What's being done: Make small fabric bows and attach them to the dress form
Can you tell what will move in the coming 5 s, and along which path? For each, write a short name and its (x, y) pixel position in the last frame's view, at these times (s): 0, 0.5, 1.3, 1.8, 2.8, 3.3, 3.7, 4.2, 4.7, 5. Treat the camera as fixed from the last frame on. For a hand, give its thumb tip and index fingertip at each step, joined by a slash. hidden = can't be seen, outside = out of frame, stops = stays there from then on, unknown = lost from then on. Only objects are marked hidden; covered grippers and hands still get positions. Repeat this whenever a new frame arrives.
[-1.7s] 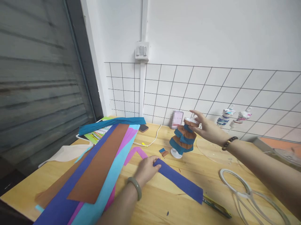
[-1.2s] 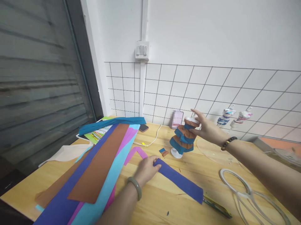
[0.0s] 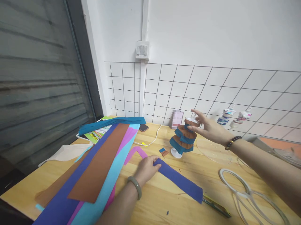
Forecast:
right hand: (191, 126)/(192, 111) (197, 116)/(192, 117) (198, 115)/(199, 120) (196, 114)/(197, 118) (196, 116)/(198, 121) (196, 116)/(197, 120) (194, 116)/(197, 121) (195, 117)/(195, 120) (196, 116)/(196, 118) (195, 116)/(195, 115)

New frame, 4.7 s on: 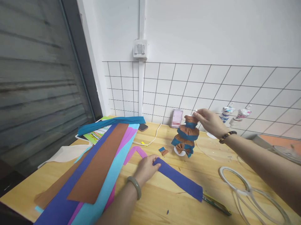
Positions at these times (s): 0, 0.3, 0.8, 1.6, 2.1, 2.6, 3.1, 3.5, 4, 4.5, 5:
short dark blue fabric strip: (179, 179) (179, 179) (179, 179) (158, 189) (159, 193) stops
small teal and brown fabric piece: (163, 151) (163, 151) (163, 151) (162, 150) (161, 151) (161, 150) (161, 150) (161, 149) (157, 152) (174, 171) (179, 173)
left hand: (160, 165)/(161, 160) (160, 165)/(161, 160) (160, 164)/(160, 164) (153, 161)/(152, 154) (153, 160)/(155, 154) (155, 162)/(155, 156) (155, 163)/(156, 157) (155, 163)/(155, 158) (154, 158)/(153, 149) (174, 174)/(177, 168) (175, 174)/(181, 178)
right hand: (195, 114)/(195, 117) (194, 114)/(194, 113) (212, 122)/(210, 118) (167, 154)/(162, 154) (166, 153)/(162, 152) (164, 151)/(163, 150) (161, 151)/(162, 151) (163, 149)/(164, 151) (160, 149)/(160, 154) (177, 171)/(178, 179) (180, 174)/(177, 179)

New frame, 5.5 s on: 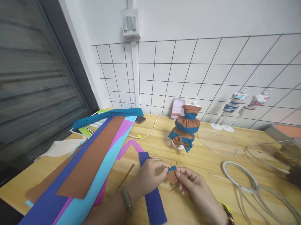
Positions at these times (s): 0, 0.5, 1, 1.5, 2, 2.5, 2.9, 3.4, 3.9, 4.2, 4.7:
left hand: (167, 169)/(172, 171) (168, 171)/(174, 171) (168, 173)/(171, 164) (170, 173)/(166, 152) (170, 172)/(164, 150) (170, 169)/(166, 152) (168, 168)/(165, 151) (168, 171)/(165, 151) (166, 172)/(167, 153) (167, 175)/(172, 155) (167, 175)/(174, 156)
right hand: (175, 172)/(173, 176) (176, 170)/(174, 173) (176, 172)/(175, 172) (174, 174)/(175, 174) (174, 175)/(175, 171) (173, 175)/(175, 172) (178, 175)/(176, 164) (178, 178)/(172, 179) (178, 178)/(172, 175) stops

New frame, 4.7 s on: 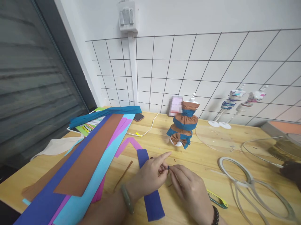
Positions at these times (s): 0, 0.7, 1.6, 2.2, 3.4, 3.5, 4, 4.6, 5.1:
short dark blue fabric strip: (151, 193) (151, 193) (151, 193) (151, 193) (151, 193) (151, 193) (151, 193) (159, 191) (170, 197)
small teal and brown fabric piece: (168, 168) (168, 170) (166, 169) (166, 169) (166, 173) (166, 173) (167, 173) (168, 174) (167, 172)
thin brown fabric strip: (124, 174) (124, 174) (124, 174) (124, 174) (124, 174) (124, 174) (124, 174) (124, 177) (130, 170)
left hand: (165, 172)/(172, 153) (165, 167)/(164, 148) (167, 170)/(164, 149) (166, 172)/(164, 150) (164, 172)/(164, 149) (165, 172)/(164, 150) (165, 172)/(165, 150) (167, 172)/(166, 150) (166, 169)/(163, 149)
right hand: (174, 174)/(168, 172) (172, 169)/(169, 162) (175, 172)/(170, 168) (171, 174)/(168, 173) (170, 175)/(168, 176) (171, 174)/(168, 175) (172, 174)/(167, 173) (172, 171)/(170, 179) (173, 167)/(170, 175)

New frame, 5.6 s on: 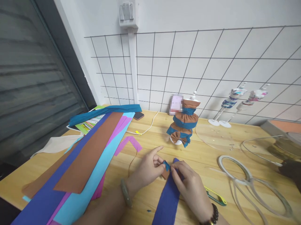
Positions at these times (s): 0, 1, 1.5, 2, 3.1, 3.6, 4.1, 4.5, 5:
left hand: (165, 166)/(163, 147) (165, 169)/(164, 148) (165, 169)/(163, 147) (166, 168)/(163, 147) (165, 168)/(163, 148) (166, 168)/(163, 148) (166, 171)/(164, 151) (168, 177)/(168, 155) (169, 181)/(170, 157)
right hand: (172, 169)/(170, 171) (172, 169)/(169, 173) (170, 169)/(168, 174) (170, 170)/(168, 174) (171, 169)/(170, 175) (170, 170)/(169, 174) (174, 167)/(171, 171) (169, 171)/(167, 162) (169, 169)/(167, 161)

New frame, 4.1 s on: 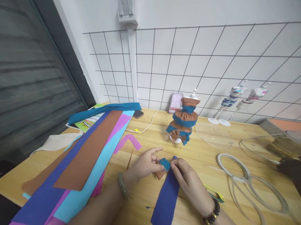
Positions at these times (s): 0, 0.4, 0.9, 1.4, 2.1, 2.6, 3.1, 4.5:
left hand: (165, 168)/(163, 149) (167, 175)/(167, 153) (168, 179)/(169, 155) (168, 173)/(166, 151) (168, 175)/(166, 151) (167, 171)/(165, 149) (164, 165)/(163, 149) (162, 158)/(164, 163)
right hand: (173, 165)/(170, 169) (168, 168)/(167, 159) (168, 167)/(167, 159) (168, 169)/(166, 168) (171, 164)/(170, 169) (172, 164)/(173, 157) (169, 167)/(171, 156) (173, 166)/(172, 163)

